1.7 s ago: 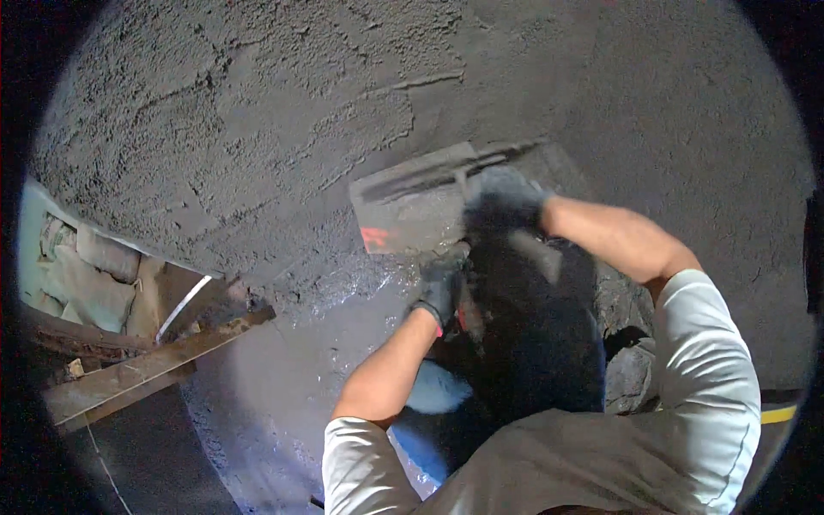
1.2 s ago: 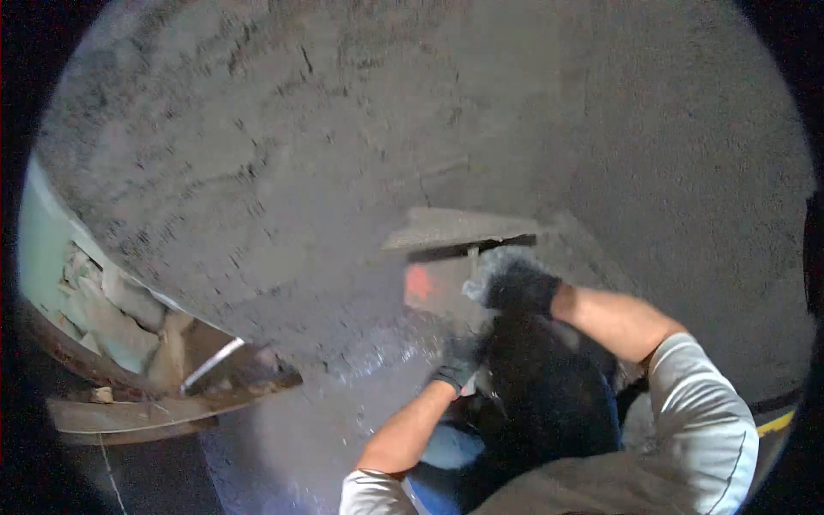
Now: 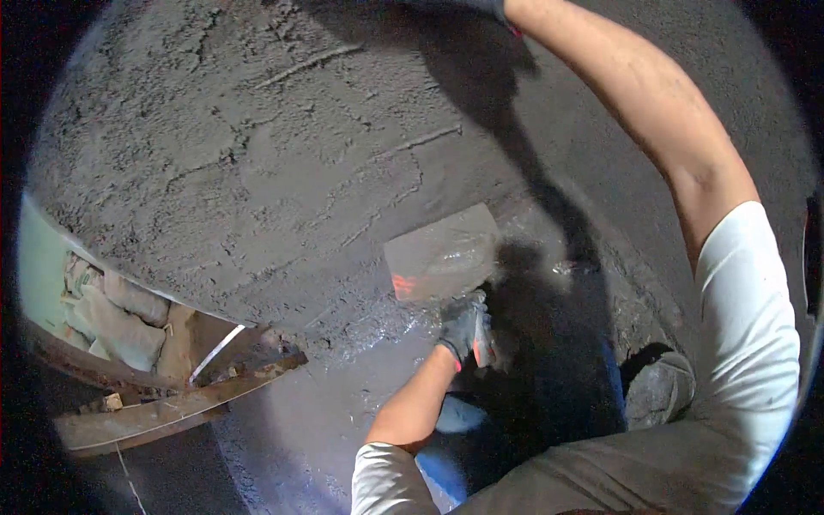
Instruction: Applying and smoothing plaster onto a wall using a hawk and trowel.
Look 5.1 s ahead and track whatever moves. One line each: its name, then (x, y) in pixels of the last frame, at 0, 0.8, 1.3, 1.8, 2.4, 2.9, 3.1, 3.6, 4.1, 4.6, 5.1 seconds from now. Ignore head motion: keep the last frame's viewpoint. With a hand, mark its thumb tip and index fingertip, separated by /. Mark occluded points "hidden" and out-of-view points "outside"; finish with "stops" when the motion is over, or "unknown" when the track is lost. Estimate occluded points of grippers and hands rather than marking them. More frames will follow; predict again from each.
square plaster hawk with red mark: (442, 254) (444, 259) (444, 258) (450, 255) (477, 284) (398, 356) (369, 368) (411, 329) (417, 287) (407, 300) (412, 328)
long rectangular plastering trowel: (380, 15) (446, 117) (481, 129) (493, 249) (511, 210) (466, 152) (477, 151) (426, 181) (458, 247) (429, 277) (419, 262)
left hand: (480, 297)/(482, 305) (486, 311)/(485, 312) (483, 293)/(498, 291) (476, 330)/(476, 308) (467, 330)/(461, 327) (418, 403)/(421, 402) (413, 407)/(416, 405) (428, 371)/(438, 373) (450, 326)/(450, 333) (438, 347)/(434, 336) (418, 374)/(420, 367)
right hand: outside (471, 140)/(469, 119) (501, 179)/(505, 172) (504, 285)/(509, 269) (515, 231)/(505, 214) (482, 175)/(481, 154) (486, 189)/(485, 175) (446, 204)/(445, 184) (463, 277)/(463, 269) (441, 314)/(446, 303) (432, 290)/(421, 277)

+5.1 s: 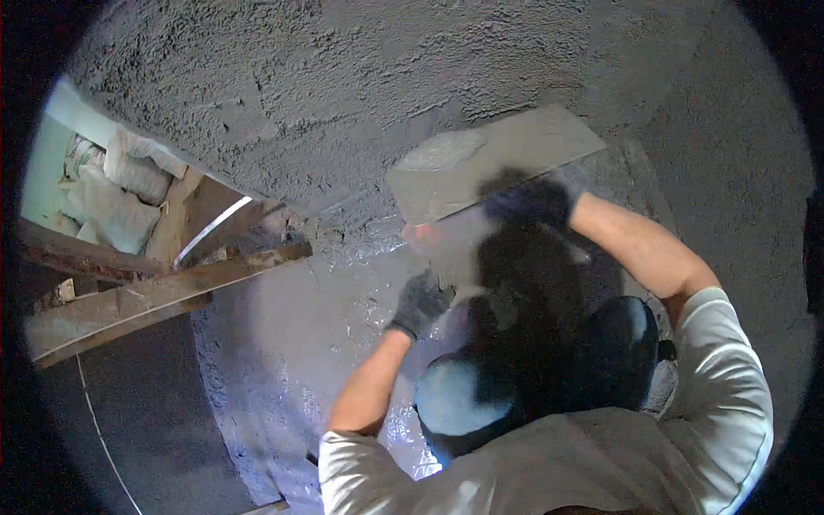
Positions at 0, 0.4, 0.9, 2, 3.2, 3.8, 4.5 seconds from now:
square plaster hawk with red mark: (453, 238) (414, 261) (407, 272) (499, 196) (530, 172) (407, 286) (406, 297)
long rectangular plastering trowel: (494, 162) (449, 117) (542, 95) (497, 50) (578, 198) (554, 121) (603, 77)
left hand: (447, 294)/(450, 286) (445, 322)/(447, 325) (428, 324)/(431, 318) (509, 261)/(507, 263) (516, 248)/(513, 248) (406, 345)/(414, 345) (414, 349)/(419, 352)
right hand: (500, 198)/(490, 180) (457, 146)/(463, 129) (538, 124)/(531, 103) (511, 91)/(514, 74) (586, 233)/(592, 210) (560, 142)/(563, 133) (600, 104)/(600, 89)

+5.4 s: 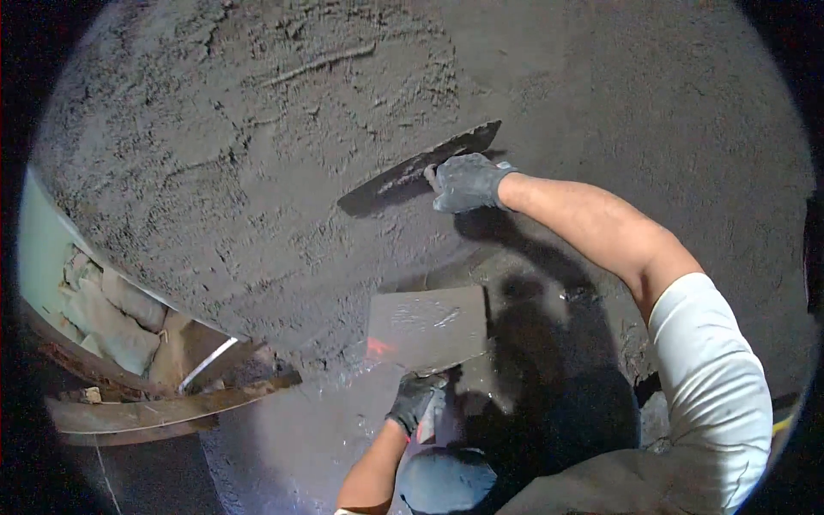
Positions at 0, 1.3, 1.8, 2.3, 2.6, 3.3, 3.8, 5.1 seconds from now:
square plaster hawk with red mark: (426, 328) (425, 308) (448, 298) (471, 314) (554, 299) (581, 387) (569, 423) (604, 405)
long rectangular plastering trowel: (421, 169) (240, 52) (321, 104) (565, 319) (653, 385) (698, 405) (687, 406) (692, 385)
left hand: (444, 389)/(445, 387) (470, 355)/(474, 361) (478, 355)/(477, 357) (464, 373)/(467, 361) (511, 338)/(519, 323) (543, 371)/(548, 374) (499, 401)/(498, 402) (566, 415)/(567, 411)
right hand: (443, 202)/(445, 182) (259, 81)/(269, 92) (320, 172)/(334, 183) (572, 332)/(574, 328) (640, 419)/(638, 424) (683, 413)/(687, 410) (667, 411)/(669, 415) (661, 398)/(664, 401)

